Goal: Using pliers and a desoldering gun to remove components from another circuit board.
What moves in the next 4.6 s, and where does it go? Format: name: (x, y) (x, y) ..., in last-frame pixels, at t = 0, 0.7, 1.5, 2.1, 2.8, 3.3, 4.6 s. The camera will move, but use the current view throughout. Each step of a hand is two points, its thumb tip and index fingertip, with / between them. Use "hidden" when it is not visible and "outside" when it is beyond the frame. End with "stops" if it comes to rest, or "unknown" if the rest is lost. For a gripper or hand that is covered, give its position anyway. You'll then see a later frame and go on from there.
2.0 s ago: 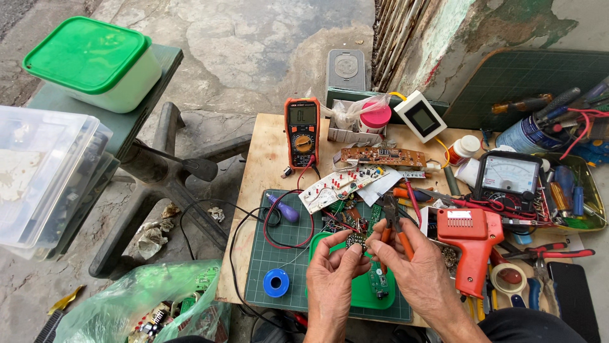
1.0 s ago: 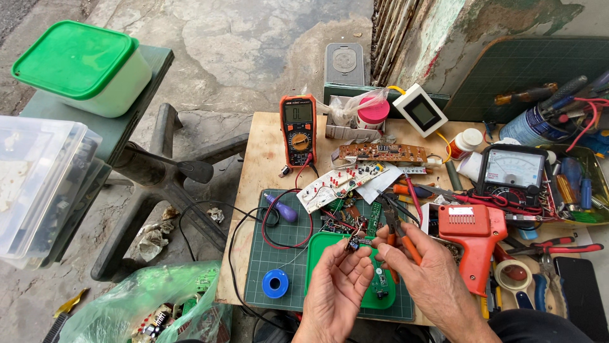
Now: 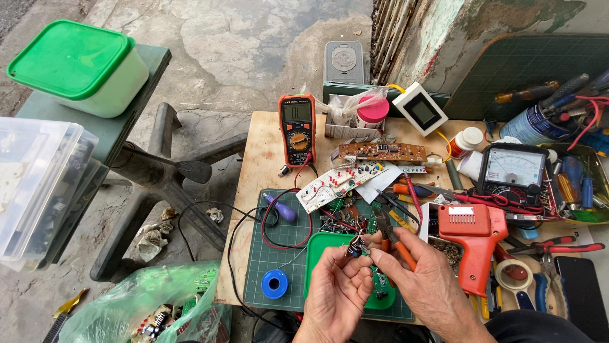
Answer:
small circuit board with wires: (358, 248) (361, 245) (359, 244) (343, 235) stops
orange-handled pliers: (392, 238) (398, 230) (395, 233) (380, 258) stops
left hand: (347, 249)/(354, 251) (354, 243)/(359, 233) (355, 246)/(361, 228) (339, 240)/(338, 227) stops
right hand: (375, 254)/(375, 249) (379, 240)/(376, 233) (378, 245)/(374, 234) (371, 269)/(373, 250) (370, 269)/(372, 250) (369, 270)/(372, 250) (371, 274)/(373, 249)

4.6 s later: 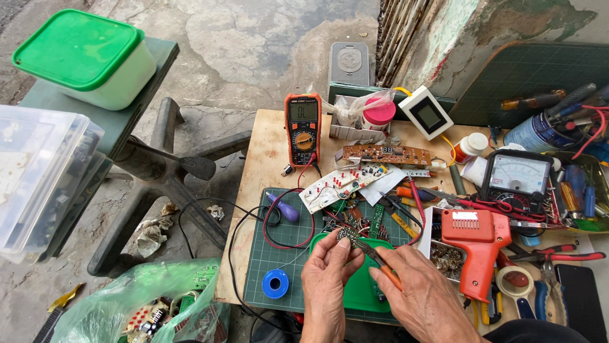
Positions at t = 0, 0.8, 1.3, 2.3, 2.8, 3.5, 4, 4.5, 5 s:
small circuit board with wires: (347, 235) (351, 235) (350, 241) (346, 242) (350, 247) (335, 253) (339, 252) (344, 251) (351, 246)
orange-handled pliers: (380, 262) (385, 263) (382, 265) (383, 267) (379, 235) (364, 237) (361, 240) (365, 240) (367, 238)
left hand: (343, 240)/(340, 231) (349, 240)/(349, 229) (349, 244)/(348, 234) (344, 246)/(341, 239) (345, 251)/(341, 246) (333, 255)/(333, 239) (339, 257)/(337, 250) (346, 255)/(343, 251) (349, 260)/(349, 244)
right hand: (374, 276)/(376, 251) (374, 273)/(377, 252) (372, 274)/(385, 273) (375, 278)/(390, 279) (366, 247)/(368, 240) (344, 247)/(344, 237) (347, 253)/(349, 253) (354, 252)/(366, 255) (360, 246)/(368, 242)

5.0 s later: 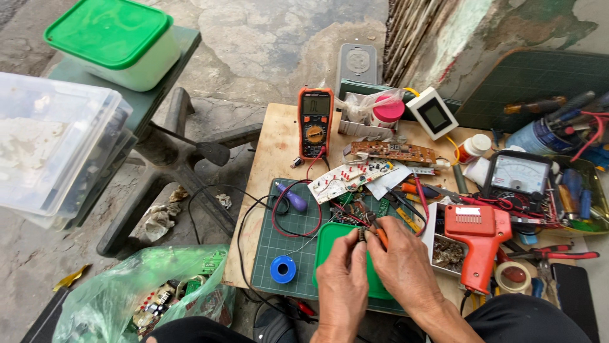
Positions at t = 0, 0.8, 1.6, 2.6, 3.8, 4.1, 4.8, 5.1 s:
small circuit board with wires: (362, 234) (363, 241) (365, 243) (366, 231) (373, 234) stops
orange-handled pliers: (377, 229) (386, 231) (392, 230) (393, 235) (405, 227) stops
left hand: (361, 246)/(361, 232) (356, 236)/(363, 231) (354, 236)/(363, 235) (363, 243)/(361, 234) (371, 244)/(366, 229) (368, 243)/(372, 227) (372, 244)/(367, 229) (365, 239)/(370, 225)
right hand: (370, 236)/(378, 232) (372, 241)/(378, 243) (373, 242)/(375, 245) (377, 238)/(383, 232) (385, 237)/(379, 229) (380, 237)/(378, 236) (384, 233)/(378, 230) (384, 231)/(381, 230)

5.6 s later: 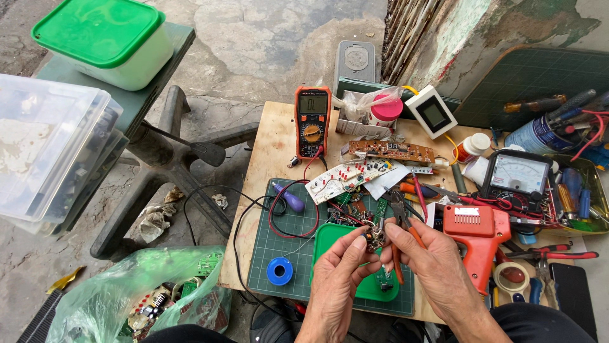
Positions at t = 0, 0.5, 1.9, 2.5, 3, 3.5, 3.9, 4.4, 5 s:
small circuit board with wires: (374, 239) (374, 239) (370, 233) (368, 236) (368, 236) (367, 237) (368, 235) (347, 232) (347, 233)
orange-handled pliers: (403, 227) (405, 224) (405, 223) (403, 226) (404, 225) (403, 224) (400, 225) (384, 248) (377, 254)
left hand: (362, 241)/(369, 229) (362, 241)/(368, 228) (368, 244)/(362, 237) (358, 240)/(357, 229) (360, 240)/(357, 230) (359, 241)/(358, 230) (362, 241)/(355, 229) (340, 232)/(332, 222) (341, 232)/(330, 219)
right hand: (390, 228)/(382, 238) (388, 234)/(381, 229) (380, 240)/(381, 226) (380, 240)/(379, 228) (380, 242)/(380, 228) (379, 242)/(379, 228) (377, 242)/(377, 230) (373, 257)/(366, 239) (364, 261)/(362, 243)

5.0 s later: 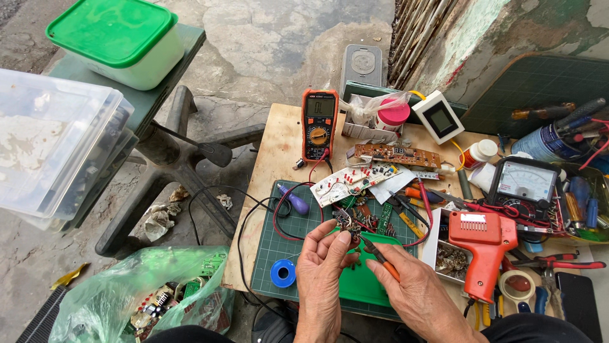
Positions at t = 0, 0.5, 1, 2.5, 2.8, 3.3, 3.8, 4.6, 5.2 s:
small circuit board with wires: (352, 237) (352, 236) (354, 239) (349, 244) (342, 247) (333, 251) (357, 256) (363, 261) (371, 266)
orange-handled pliers: (382, 259) (381, 260) (379, 260) (370, 280) (364, 278) (348, 286) (400, 278) (410, 269) (418, 262)
left hand: (346, 236)/(335, 222) (342, 233)/(343, 233) (345, 233)/(352, 234) (338, 238)/(347, 246) (329, 238)/(337, 243) (323, 244)/(329, 249) (346, 252)/(352, 251) (353, 268)/(358, 255) (363, 274)/(364, 272)
right hand: (368, 265)/(367, 247) (370, 267)/(374, 262) (368, 268)/(387, 281) (355, 279)/(356, 293) (350, 278)/(359, 290) (354, 281)/(360, 269) (377, 256)/(373, 257) (371, 261)/(380, 250) (377, 266)/(383, 253)

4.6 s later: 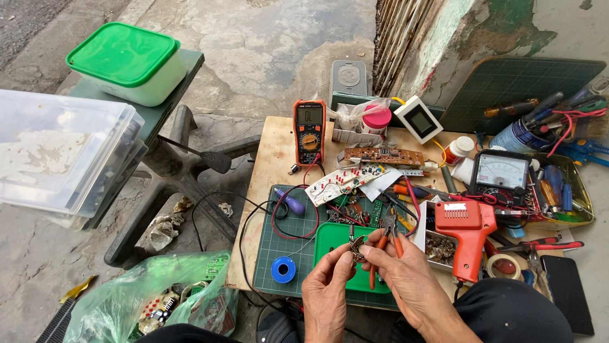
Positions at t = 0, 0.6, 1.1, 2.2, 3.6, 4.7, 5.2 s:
small circuit board with wires: (357, 250) (364, 253) (370, 250) (354, 231) (387, 240) (395, 241) (374, 242)
orange-handled pliers: (390, 239) (396, 233) (401, 237) (410, 264) (408, 271) stops
red desoldering gun: (466, 228) (466, 228) (466, 228) (466, 228) (506, 284) (508, 285) (548, 295)
left hand: (347, 256)/(352, 245) (357, 260)/(358, 259) (362, 256)/(363, 257) (347, 240)/(346, 238) (378, 249)/(376, 245) (387, 251)/(384, 247) (365, 250)/(360, 247)
right hand: (363, 249)/(371, 239) (369, 252)/(375, 241) (373, 256)/(379, 241) (405, 269)/(417, 267) (472, 296)/(461, 312) (473, 296)/(463, 315) (482, 302)/(472, 306)

